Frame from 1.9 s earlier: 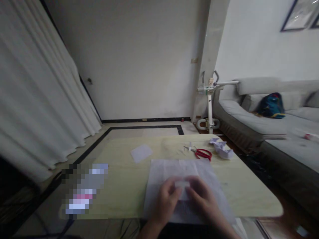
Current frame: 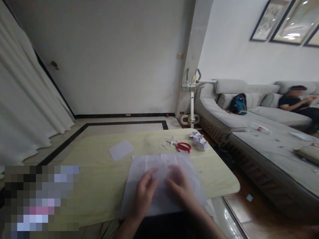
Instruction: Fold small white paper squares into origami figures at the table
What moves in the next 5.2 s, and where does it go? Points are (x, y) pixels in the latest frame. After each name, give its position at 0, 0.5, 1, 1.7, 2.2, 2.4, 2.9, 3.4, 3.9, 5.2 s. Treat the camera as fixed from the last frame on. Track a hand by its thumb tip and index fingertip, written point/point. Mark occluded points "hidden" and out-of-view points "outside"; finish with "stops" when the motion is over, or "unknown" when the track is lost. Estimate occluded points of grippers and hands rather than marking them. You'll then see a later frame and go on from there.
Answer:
small white paper square: (161, 181) (162, 179) (168, 186) (168, 182) (166, 183) (165, 183) stops
left hand: (157, 177)/(158, 170) (158, 181)/(162, 168) (163, 188)/(164, 171) (162, 184)/(161, 174) (165, 185)/(164, 181) (164, 184)/(165, 184) (162, 185)/(165, 185) (162, 185)/(164, 184) (162, 184)/(164, 187) (159, 179)/(161, 182)
right hand: (167, 179)/(167, 170) (167, 177)/(167, 180) (169, 184)/(167, 188) (171, 187)/(169, 174) (169, 186)/(167, 179) (169, 186)/(168, 183) (170, 183)/(170, 188) (169, 184)/(170, 190) (169, 184)/(170, 191) (167, 179)/(167, 184)

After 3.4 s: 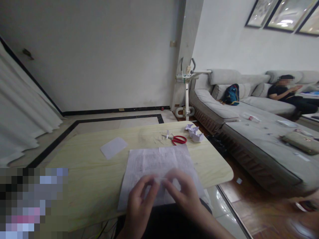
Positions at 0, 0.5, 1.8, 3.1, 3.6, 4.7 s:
left hand: (158, 181)/(159, 180) (157, 181)/(159, 183) (155, 175)/(157, 177) stops
right hand: (164, 180)/(165, 186) (164, 180)/(166, 187) (163, 174)/(163, 179) stops

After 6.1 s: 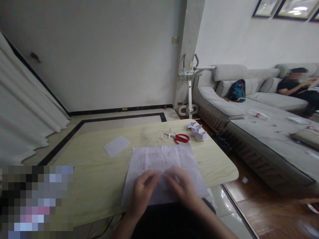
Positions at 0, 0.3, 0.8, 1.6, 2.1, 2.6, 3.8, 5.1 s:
left hand: (159, 175)/(161, 175) (160, 176)/(162, 177) (160, 176)/(164, 177) (160, 177)/(163, 178) (160, 177)/(162, 177) (161, 179)/(164, 182) (162, 180)/(163, 187) (160, 182)/(159, 197)
right hand: (166, 176)/(164, 181) (166, 175)/(165, 179) (166, 175)/(166, 180) (167, 174)/(166, 179) (167, 175)/(165, 179) (166, 177)/(167, 180) (168, 175)/(171, 181) (170, 172)/(174, 178)

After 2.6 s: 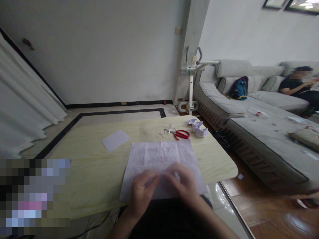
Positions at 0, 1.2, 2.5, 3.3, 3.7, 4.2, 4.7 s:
left hand: (161, 175)/(163, 178) (162, 176)/(163, 183) (160, 179)/(158, 194) (162, 174)/(163, 183) (161, 170)/(163, 175) (161, 171)/(162, 178) (158, 174)/(158, 182)
right hand: (166, 173)/(166, 177) (168, 171)/(170, 177) (170, 168)/(174, 175) (165, 173)/(164, 176) (171, 165)/(171, 168) (167, 170)/(169, 174) (165, 175)/(168, 179)

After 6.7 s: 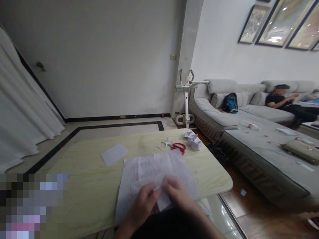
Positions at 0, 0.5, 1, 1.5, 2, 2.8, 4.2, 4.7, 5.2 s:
small white paper square: (163, 199) (161, 197) (159, 195) (159, 188) (158, 184) (157, 189) (160, 186) (159, 190) (158, 192)
left hand: (159, 188)/(156, 185) (156, 186)/(155, 184) (155, 184)/(153, 182) (157, 184)/(156, 183) (157, 182)/(157, 186) unknown

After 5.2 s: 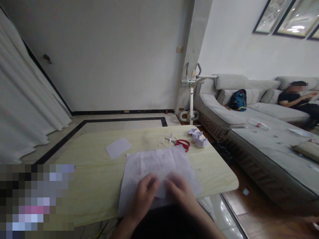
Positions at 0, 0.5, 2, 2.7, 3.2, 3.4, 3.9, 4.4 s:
small white paper square: (161, 188) (161, 190) (160, 201) (159, 193) (161, 201) (160, 204) (159, 196) (159, 192)
left hand: (160, 178)/(160, 183) (159, 178)/(157, 187) (159, 185)/(154, 194) (157, 179)/(154, 189) (160, 184)/(155, 193) (160, 185)/(154, 195) (158, 182)/(155, 190) (156, 180)/(155, 186)
right hand: (165, 179)/(169, 188) (165, 180)/(169, 189) (163, 190)/(168, 200) (162, 184)/(171, 194) (163, 186)/(171, 197) (162, 188)/(167, 198) (162, 185)/(167, 196) (162, 185)/(169, 195)

